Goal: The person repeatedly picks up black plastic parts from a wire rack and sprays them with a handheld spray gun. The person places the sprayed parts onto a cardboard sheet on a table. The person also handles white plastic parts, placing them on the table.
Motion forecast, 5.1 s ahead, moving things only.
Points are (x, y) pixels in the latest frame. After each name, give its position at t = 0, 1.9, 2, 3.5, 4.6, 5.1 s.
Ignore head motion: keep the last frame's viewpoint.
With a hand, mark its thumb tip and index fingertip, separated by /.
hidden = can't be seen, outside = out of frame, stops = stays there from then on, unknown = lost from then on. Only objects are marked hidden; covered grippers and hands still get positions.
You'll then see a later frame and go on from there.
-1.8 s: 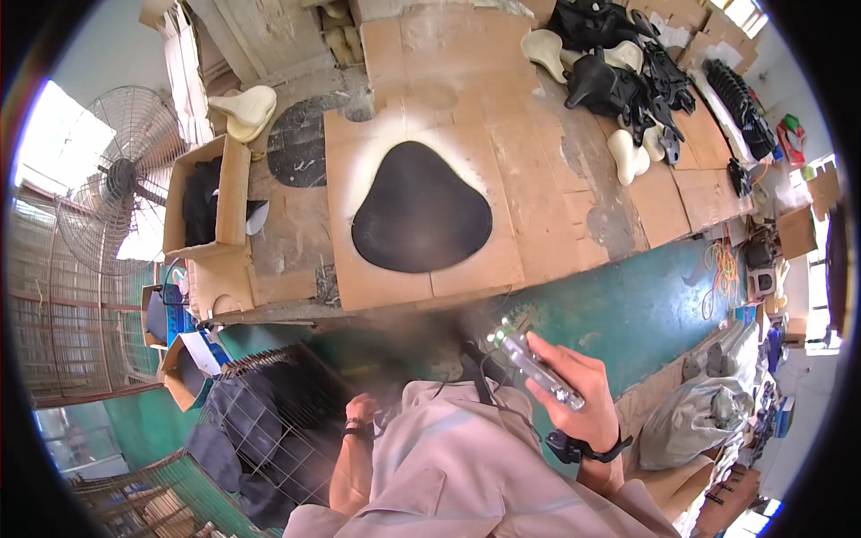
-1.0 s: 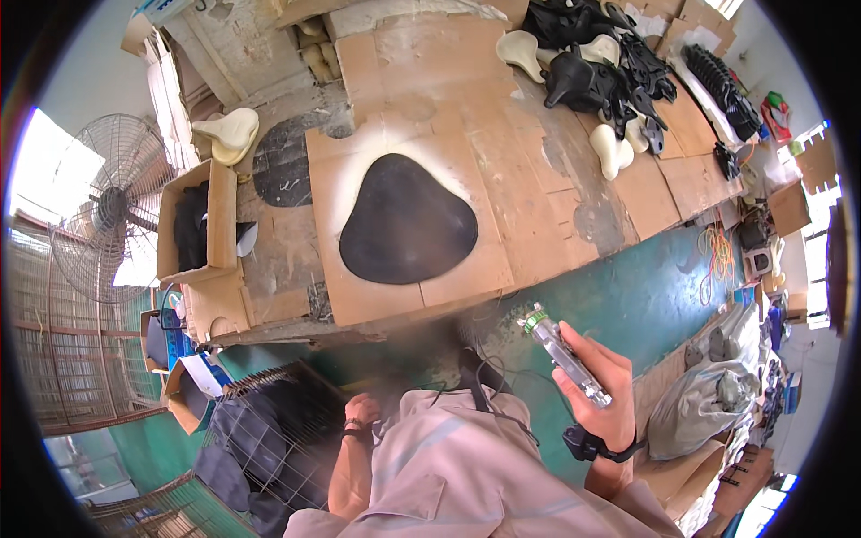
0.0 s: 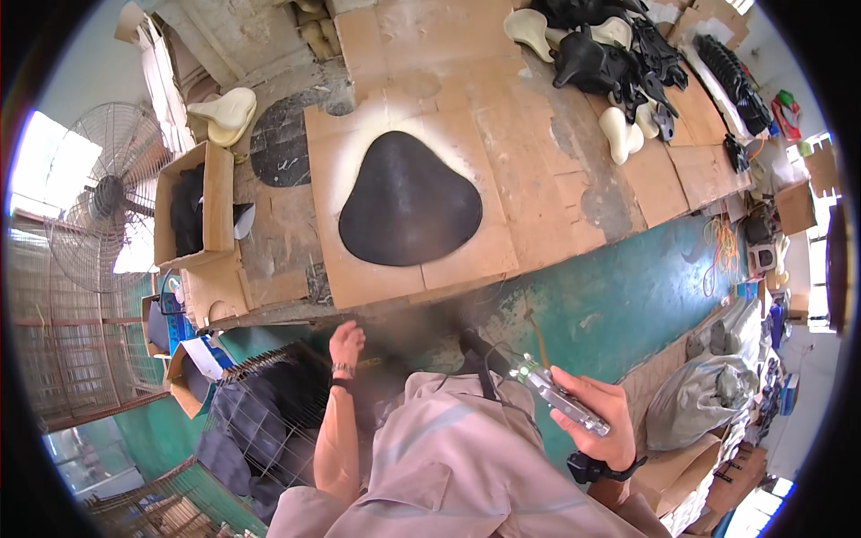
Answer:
metal spray gun: (558, 397) (489, 384) (479, 392) (519, 374) (571, 357) (547, 323)
black saddle cover: (409, 203) (263, 502) (261, 506) (278, 501) stops
left hand: (355, 330)/(355, 324) (270, 511)/(256, 500) (271, 518)/(258, 507) (371, 399)/(368, 407) (372, 382)/(373, 380) (366, 373)/(366, 369)
right hand: (557, 410)/(558, 370) (494, 399)/(460, 370) (483, 406)/(448, 378) (524, 391)/(521, 348) (565, 375)/(568, 331) (541, 337)/(549, 292)

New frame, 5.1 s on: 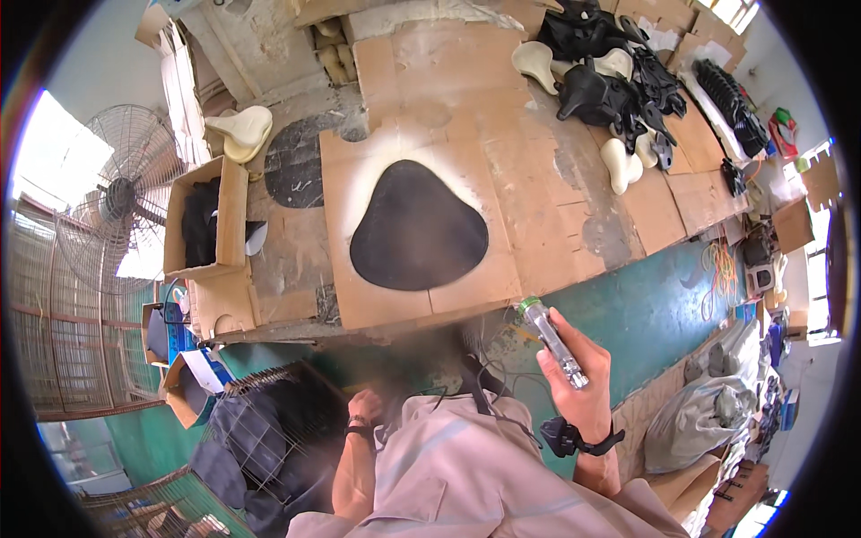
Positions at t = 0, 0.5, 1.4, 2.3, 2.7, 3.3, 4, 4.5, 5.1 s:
metal spray gun: (553, 343) (569, 369) (579, 392) (583, 376) (572, 347) (502, 317) (385, 369) (350, 396) (354, 397)
black saddle cover: (417, 230) (417, 230) (417, 230) (430, 227) (420, 227) (198, 392) (183, 441) (245, 443) (251, 436)
left hand: (370, 392)/(371, 387) (375, 393)/(375, 398) (370, 377)/(370, 376) (375, 268)/(367, 266) (374, 250)/(373, 252) (216, 366)/(208, 340) (193, 449)/(190, 444) (269, 476)/(268, 473) (278, 474)/(270, 472)
right hand: (547, 356)/(556, 315) (562, 386)/(572, 341) (569, 410)/(578, 370) (578, 386)/(585, 352) (571, 360)/(573, 325) (510, 334)/(485, 310) (395, 382)/(374, 361) (359, 409)/(343, 387) (359, 408)/(343, 384)

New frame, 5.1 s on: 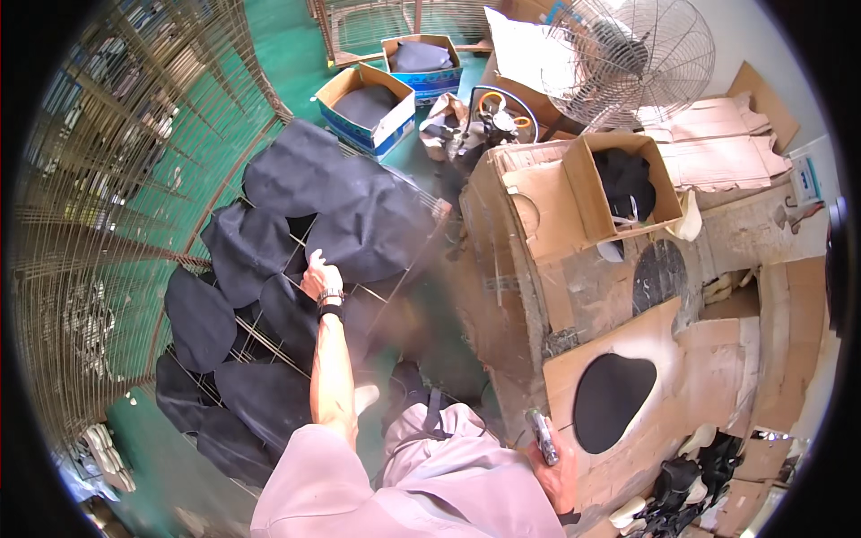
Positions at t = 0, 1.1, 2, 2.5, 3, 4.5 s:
metal spray gun: (542, 437) (540, 443) (536, 424) (530, 424) stops
black saddle cover: (292, 316) (292, 316) (294, 319) (311, 313) (317, 309) (322, 313)
left hand: (321, 267)/(318, 254) (431, 230)/(415, 209) (319, 299)/(308, 296) (303, 283)/(291, 280) (301, 293)/(285, 284) (34, 293)/(24, 286)
right hand: (536, 446)/(548, 421) (531, 453)/(543, 429) (531, 437)/(539, 410) (525, 438)/(532, 412) (523, 441)/(531, 414) (514, 439)/(514, 410)

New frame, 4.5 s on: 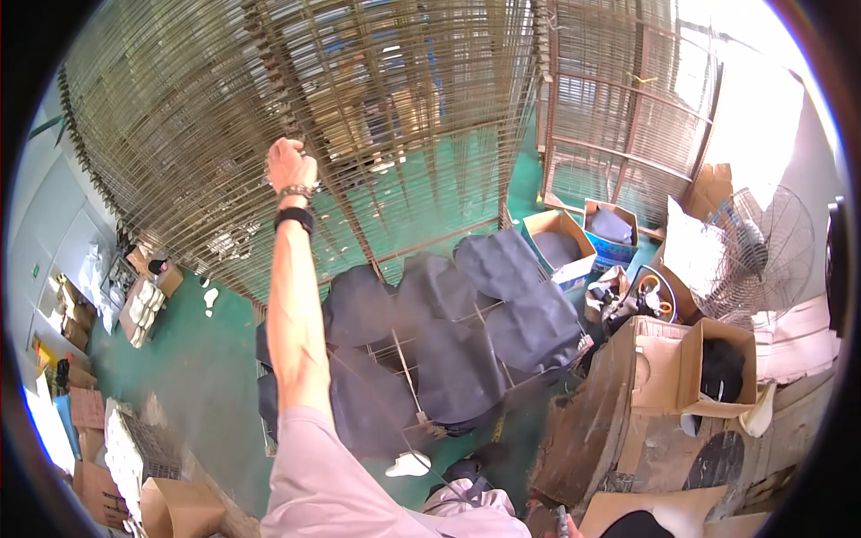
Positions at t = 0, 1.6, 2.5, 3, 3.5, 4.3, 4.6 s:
metal spray gun: (562, 521) outside outside outside outside outside outside
white foam saddle: (408, 465) (408, 465) (410, 472) (490, 482) outside hidden hidden
wire grid shelf: (307, 141) (566, 424) stops
left hand: (304, 161)/(300, 148) (412, 498)/(414, 495) (412, 462)/(410, 461) (465, 472)/(463, 465) outside (535, 530)/(545, 524) (496, 466)/(497, 463)
right hand: (548, 522)/(562, 500) outside outside outside outside outside outside

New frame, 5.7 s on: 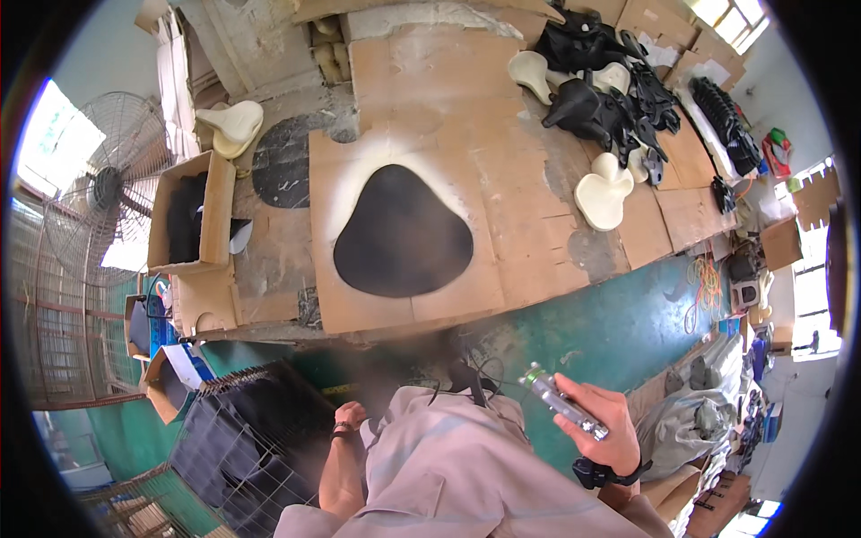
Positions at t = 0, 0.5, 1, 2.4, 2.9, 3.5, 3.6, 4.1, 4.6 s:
metal spray gun: (564, 402) (527, 348) (549, 348) (566, 378) (548, 381) (577, 416) (580, 414) (581, 402) (560, 378)
black saddle cover: (402, 235) (402, 235) (402, 235) (402, 235) (402, 235) (402, 235) (404, 236) (401, 234) (385, 167)
left hand: (356, 402)/(358, 405) (354, 400)/(355, 402) (361, 406)/(359, 398) (356, 389)/(360, 392) (351, 362)/(354, 359) (355, 282)/(345, 272) (354, 282)/(346, 273) (343, 270)/(341, 271) (322, 171)/(324, 160)
right hand: (562, 419)/(563, 375) (530, 367)/(527, 319) (550, 365)/(552, 319) (570, 398)/(569, 347) (544, 401)/(551, 357) (572, 436)/(577, 391) (576, 434)/(583, 389) (575, 419)/(584, 378) (556, 393)/(561, 353)

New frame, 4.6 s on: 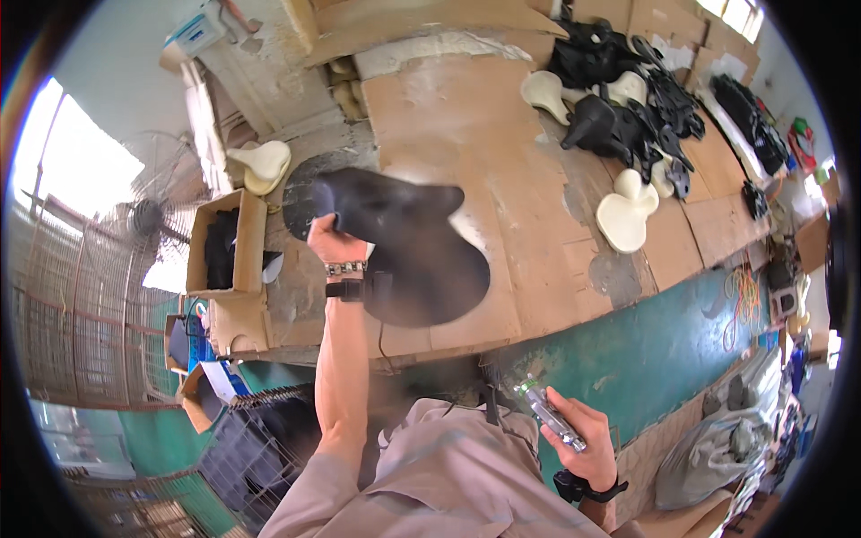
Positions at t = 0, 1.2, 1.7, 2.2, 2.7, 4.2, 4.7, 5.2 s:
metal spray gun: (550, 416) (362, 424) (344, 436) (344, 440) (406, 437) (545, 417) (493, 414) (538, 400)
black saddle cover: (387, 208) (239, 454) (181, 453) (220, 466) stops
left hand: (330, 215)/(332, 204) (237, 473)/(228, 460) (169, 487)/(165, 480) (238, 490)/(242, 486) (357, 413)/(357, 404) (383, 441)/(382, 438) (375, 426)/(379, 429) (385, 434)/(385, 430)
right hand: (547, 429)/(551, 391) (371, 440)/(363, 414) (350, 449)/(347, 431) (350, 453)/(343, 431) (406, 453)/(395, 425) (543, 435)/(548, 393) (495, 433)/(489, 387) (536, 414)/(538, 375)

